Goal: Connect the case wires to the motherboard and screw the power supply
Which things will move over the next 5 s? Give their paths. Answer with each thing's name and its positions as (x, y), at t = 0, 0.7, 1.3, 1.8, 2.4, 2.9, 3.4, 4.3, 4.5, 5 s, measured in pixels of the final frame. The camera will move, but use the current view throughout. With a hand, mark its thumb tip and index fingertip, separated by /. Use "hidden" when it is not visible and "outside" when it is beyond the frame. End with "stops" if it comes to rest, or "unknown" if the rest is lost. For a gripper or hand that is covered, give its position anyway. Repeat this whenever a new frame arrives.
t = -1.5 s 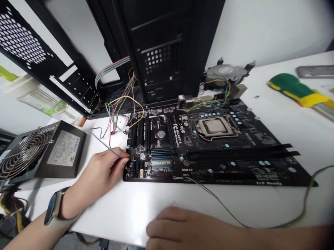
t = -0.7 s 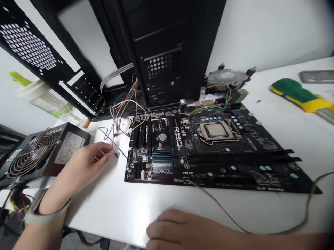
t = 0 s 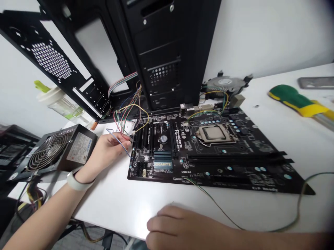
bundle of colored case wires: (125, 122) (127, 122) (124, 122) (127, 117) stops
left hand: (131, 142)/(127, 146) (132, 144)/(131, 151) (129, 144)/(130, 149) (125, 130)/(121, 124) (132, 136)/(133, 132) (129, 132)/(128, 137) (129, 130)/(130, 135) (130, 127)/(130, 131) unknown

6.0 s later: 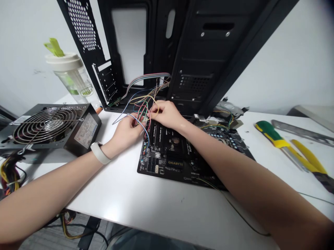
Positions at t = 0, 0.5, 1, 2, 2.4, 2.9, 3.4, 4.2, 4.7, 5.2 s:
bundle of colored case wires: (142, 110) (143, 112) (143, 111) (143, 113) (142, 111) (143, 111) (145, 111) (143, 109) (143, 104) (143, 100)
left hand: (145, 123)/(145, 122) (143, 124)/(145, 127) (138, 129)/(138, 130) (145, 125)/(145, 125) (145, 122)/(144, 124) (140, 123)/(145, 126) (143, 127)/(148, 122) (145, 124)/(146, 114) (145, 120)/(144, 125) (145, 120)/(142, 128)
right hand: (148, 115)/(149, 117) (150, 119)/(152, 120) (149, 119)/(154, 121) (150, 121)/(150, 124) (156, 127)/(153, 126) (150, 128)/(152, 129) (156, 134)/(148, 131) (147, 128)/(146, 131) (153, 101)/(157, 102) (161, 90)/(162, 89)

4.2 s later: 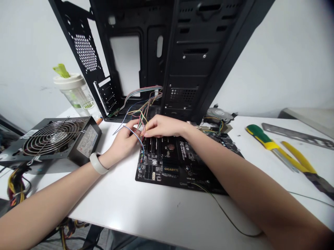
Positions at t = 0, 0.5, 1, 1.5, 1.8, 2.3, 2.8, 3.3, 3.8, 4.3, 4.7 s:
bundle of colored case wires: (140, 119) (139, 115) (139, 111) (139, 107) (138, 113) (137, 114) (139, 117) (144, 105) (142, 110) (143, 106) (141, 108)
left hand: (142, 133)/(143, 123) (142, 129)/(141, 134) (141, 129)/(139, 136) (136, 122)/(139, 125) (133, 122)/(136, 127) (140, 129)/(146, 131) (120, 142)/(125, 150) (143, 125)/(143, 132) (122, 3)/(153, 36) (137, 102)/(145, 104) (133, 108)/(138, 113)
right hand: (144, 137)/(143, 139) (149, 111)/(151, 113) (155, 102)/(155, 101) (180, 75)/(175, 78) (168, 113)/(159, 116) (144, 119)/(144, 126) (151, 132)/(150, 135) (152, 130)/(152, 133) (153, 138)/(152, 139) (148, 109)/(150, 115) (145, 114)/(146, 118)

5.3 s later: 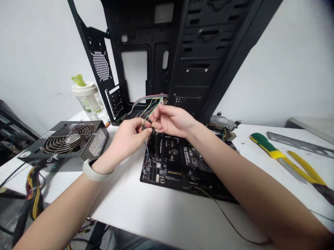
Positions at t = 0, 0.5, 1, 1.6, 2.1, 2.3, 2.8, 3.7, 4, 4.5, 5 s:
bundle of colored case wires: (150, 114) (150, 113) (148, 113) (148, 115) (149, 116) (149, 116) (150, 116) (151, 117) (151, 116) (148, 115) (152, 106)
left hand: (149, 130)/(149, 132) (150, 127)/(147, 135) (144, 121)/(144, 129) (139, 117)/(145, 117) (138, 119)/(145, 117) (138, 118)/(143, 119) (138, 117)/(146, 117) (139, 117)/(146, 118) (139, 119)/(147, 120) (145, 116)/(147, 111) (145, 123)/(143, 107)
right hand: (154, 105)/(156, 117) (150, 126)/(151, 123) (153, 128)/(151, 124) (152, 130)/(151, 128) (151, 135)/(151, 134) (151, 134)/(151, 134) (152, 135)/(151, 135) (152, 135)/(151, 135) (153, 136)/(150, 137) (153, 137)/(148, 135) (142, 119)/(146, 126)

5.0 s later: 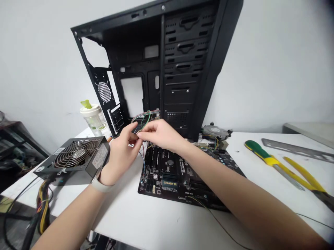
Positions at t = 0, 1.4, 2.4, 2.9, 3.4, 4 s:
left hand: (140, 137)/(138, 124) (142, 137)/(142, 146) (142, 137)/(141, 141) (138, 138)/(137, 145) (138, 137)/(136, 142) (141, 136)/(141, 141)

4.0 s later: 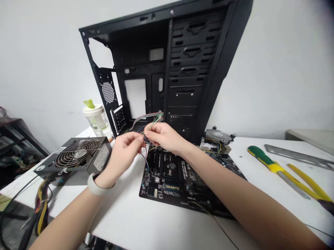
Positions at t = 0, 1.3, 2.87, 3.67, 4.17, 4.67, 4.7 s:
bundle of colored case wires: (146, 129) (148, 129) (147, 138) (147, 138) stops
left hand: (145, 138)/(144, 144) (142, 138)/(145, 145) (143, 162)/(152, 163) (150, 155)/(148, 159) stops
right hand: (142, 132)/(145, 136) (143, 138)/(142, 139) (149, 152)/(149, 153) stops

